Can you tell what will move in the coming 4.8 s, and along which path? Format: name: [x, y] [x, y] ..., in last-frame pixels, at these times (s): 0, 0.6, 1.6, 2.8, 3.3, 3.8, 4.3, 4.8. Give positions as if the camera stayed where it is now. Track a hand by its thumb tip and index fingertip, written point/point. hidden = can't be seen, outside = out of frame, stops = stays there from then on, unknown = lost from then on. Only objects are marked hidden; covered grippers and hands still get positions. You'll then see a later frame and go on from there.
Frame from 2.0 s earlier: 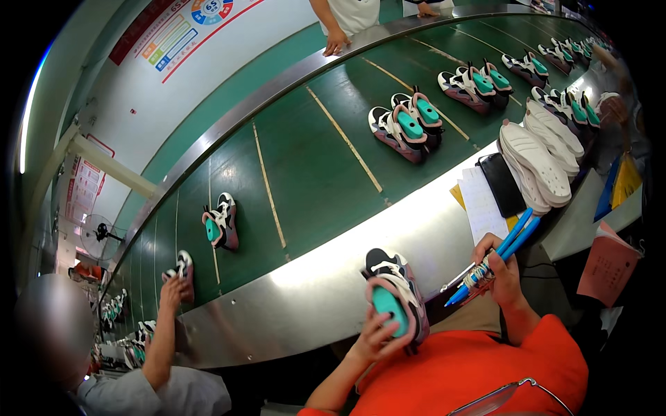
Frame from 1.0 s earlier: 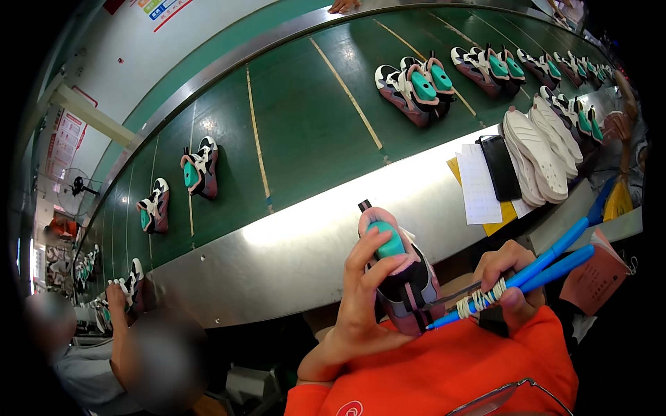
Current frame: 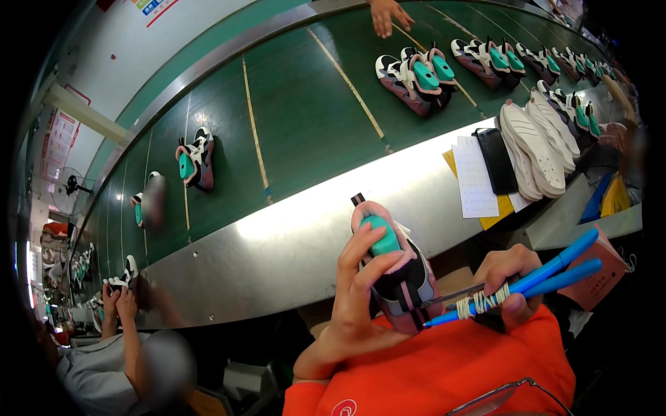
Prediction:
bundle of blue pens tied with rubber bands: [499, 295] [493, 325] [452, 221] [434, 213] [435, 213] [441, 214] [435, 213] [434, 216]
black, white and pink sneaker with teal insert: [395, 268] [381, 271] [360, 215] [371, 84] stops
left hand: [423, 313]/[398, 254] [412, 317]/[387, 254] [377, 276]/[384, 272] unknown
right hand: [502, 310]/[489, 288] [470, 366]/[470, 324] [460, 206]/[449, 217] [437, 199]/[429, 207] [437, 201]/[430, 208] [445, 201]/[436, 209] [441, 203]/[432, 211] [436, 206]/[429, 213]

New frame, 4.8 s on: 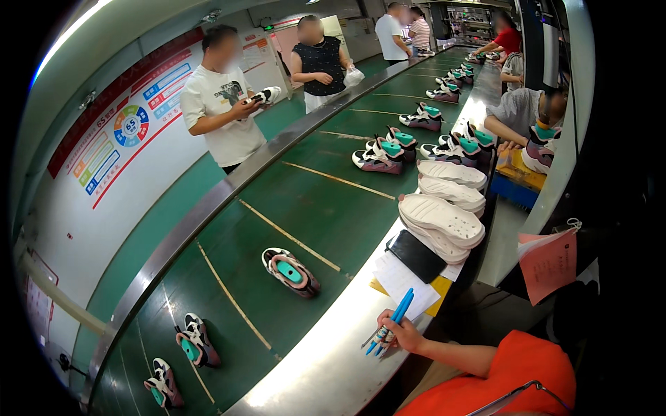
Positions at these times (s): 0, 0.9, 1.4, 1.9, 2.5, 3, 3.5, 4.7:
bundle of blue pens tied with rubber bands: [387, 327] [395, 324] [388, 321] [388, 324] [385, 323] [400, 319] [423, 358] [405, 368]
black, white and pink sneaker with teal insert: [198, 340] [198, 339] [212, 335] [305, 370] [316, 370] [349, 391] [344, 386] [338, 389]
left hand: outside [220, 348]/[187, 351] [226, 347]/[209, 348] [297, 387]/[283, 383] [294, 335]/[286, 334] [360, 376]/[331, 366] [363, 364]/[336, 356] [362, 369]/[335, 358]
right hand: [385, 319]/[383, 326] [392, 315]/[391, 323] [383, 317]/[382, 324] [383, 320]/[380, 327] [381, 317]/[378, 323] [392, 316]/[393, 313] [421, 376]/[433, 343] [392, 386]/[406, 358]

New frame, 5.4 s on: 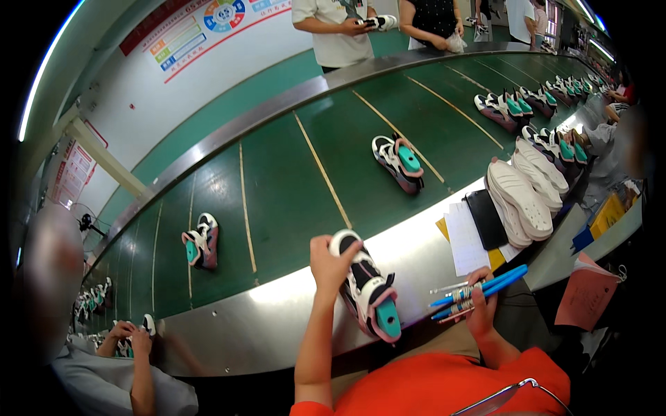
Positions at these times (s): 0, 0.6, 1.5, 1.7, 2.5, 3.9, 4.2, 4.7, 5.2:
bundle of blue pens tied with rubber bands: [475, 293] [453, 292] [486, 323] [470, 340] [456, 349] [437, 364] [431, 368] [422, 380] [449, 365]
black, white and pink sneaker with teal insert: [366, 288] [369, 316] [385, 324] [382, 327] [377, 329] [363, 334] [361, 335] [355, 330] [352, 335]
left hand: [358, 245]/[338, 246] [390, 357]/[384, 345] [415, 361]/[385, 314] [412, 363]/[384, 315] [405, 367]/[376, 318] [388, 372]/[355, 325] [383, 373]/[352, 325] [374, 364]/[341, 315] [374, 371]/[342, 325]
right hand: [477, 288]/[473, 283] [449, 285]/[448, 286] [501, 320]/[481, 314] [478, 346]/[465, 331] [461, 359]/[451, 341] [441, 376]/[432, 358] [434, 385]/[424, 366] [394, 405]/[401, 373] [459, 387]/[438, 355]

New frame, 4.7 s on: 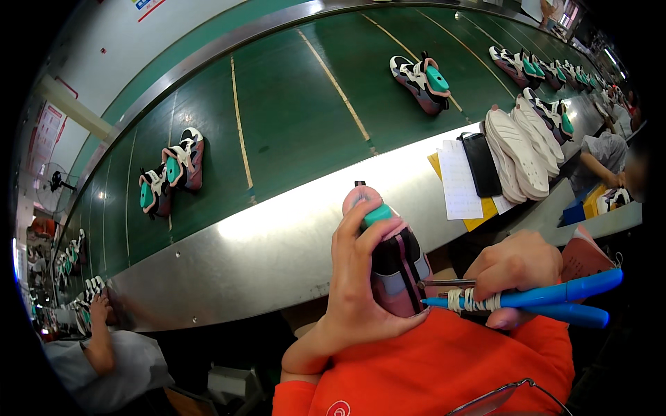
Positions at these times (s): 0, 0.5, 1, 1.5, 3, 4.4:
bundle of blue pens tied with rubber bands: [508, 300] [526, 281] [488, 234] [474, 236] [446, 233] [439, 238]
black, white and pink sneaker with teal insert: [388, 253] [385, 259] [380, 224] [413, 76] stops
black, white and pink sneaker with teal insert: [185, 160] [185, 160] [185, 160] [185, 160] [185, 160] [355, 237]
left hand: [423, 292]/[401, 223] [419, 303]/[397, 239] [395, 285]/[410, 280] [476, 263]/[499, 197] [303, 242]/[307, 249] [352, 277]/[327, 250]
right hand: [480, 335]/[476, 296] [540, 305]/[510, 272] [497, 223]/[486, 227] [480, 223]/[470, 231] [449, 218]/[441, 227] [442, 228]/[431, 235]

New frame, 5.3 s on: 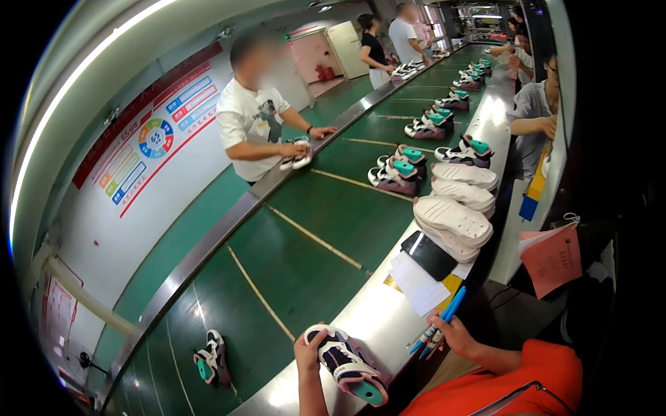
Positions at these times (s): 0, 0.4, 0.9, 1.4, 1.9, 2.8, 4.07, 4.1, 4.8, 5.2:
bundle of blue pens tied with rubber bands: [436, 327] [437, 318] [406, 359] [400, 362] [391, 357] [415, 344] [415, 358] [412, 363] [399, 387] [394, 396]
black, white and pink sneaker with teal insert: [347, 364] [368, 381] [368, 374] [367, 376] [373, 374] [368, 378] [347, 386] [347, 386] [344, 392] [342, 397]
left hand: [326, 332]/[322, 327] [360, 362]/[338, 351] [364, 359]/[344, 345] [365, 360]/[343, 346] [374, 361]/[352, 349] [337, 350]/[309, 346] [379, 404]/[323, 374] [380, 405]/[325, 374] [381, 413]/[323, 383] outside/[322, 389]
right hand: [434, 318]/[430, 326] [436, 321]/[433, 309] [398, 380]/[412, 350] [388, 382]/[404, 353] [377, 376]/[385, 347] [410, 338]/[411, 342] [419, 355]/[410, 347] [417, 361]/[407, 352] [399, 391]/[400, 379] [394, 401]/[395, 386]

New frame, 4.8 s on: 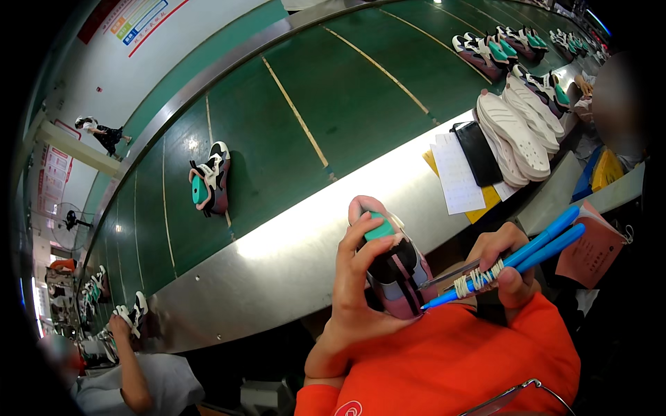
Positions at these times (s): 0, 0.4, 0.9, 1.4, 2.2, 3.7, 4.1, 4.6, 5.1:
bundle of blue pens tied with rubber bands: [494, 271] [484, 283] [477, 291] [472, 302] [457, 326] [435, 349] [424, 360] [429, 357] [427, 240]
black, white and pink sneaker with teal insert: [391, 258] [385, 264] [378, 268] [371, 273] [357, 285] [337, 296] [326, 294] [320, 296] [338, 272]
left hand: [425, 299]/[392, 238] [419, 308]/[387, 247] [413, 310]/[379, 252] [406, 318]/[368, 260] [396, 336]/[357, 285] [377, 342]/[334, 294] [371, 337]/[317, 279] [361, 335]/[308, 278] [362, 315]/[376, 320]
right hand: [504, 277]/[488, 260] [494, 289]/[480, 268] [487, 300]/[475, 277] [474, 318]/[462, 295] [457, 348]/[448, 323] [430, 373]/[422, 347] [392, 395]/[401, 353] [418, 383]/[414, 340] [432, 225]/[424, 232]

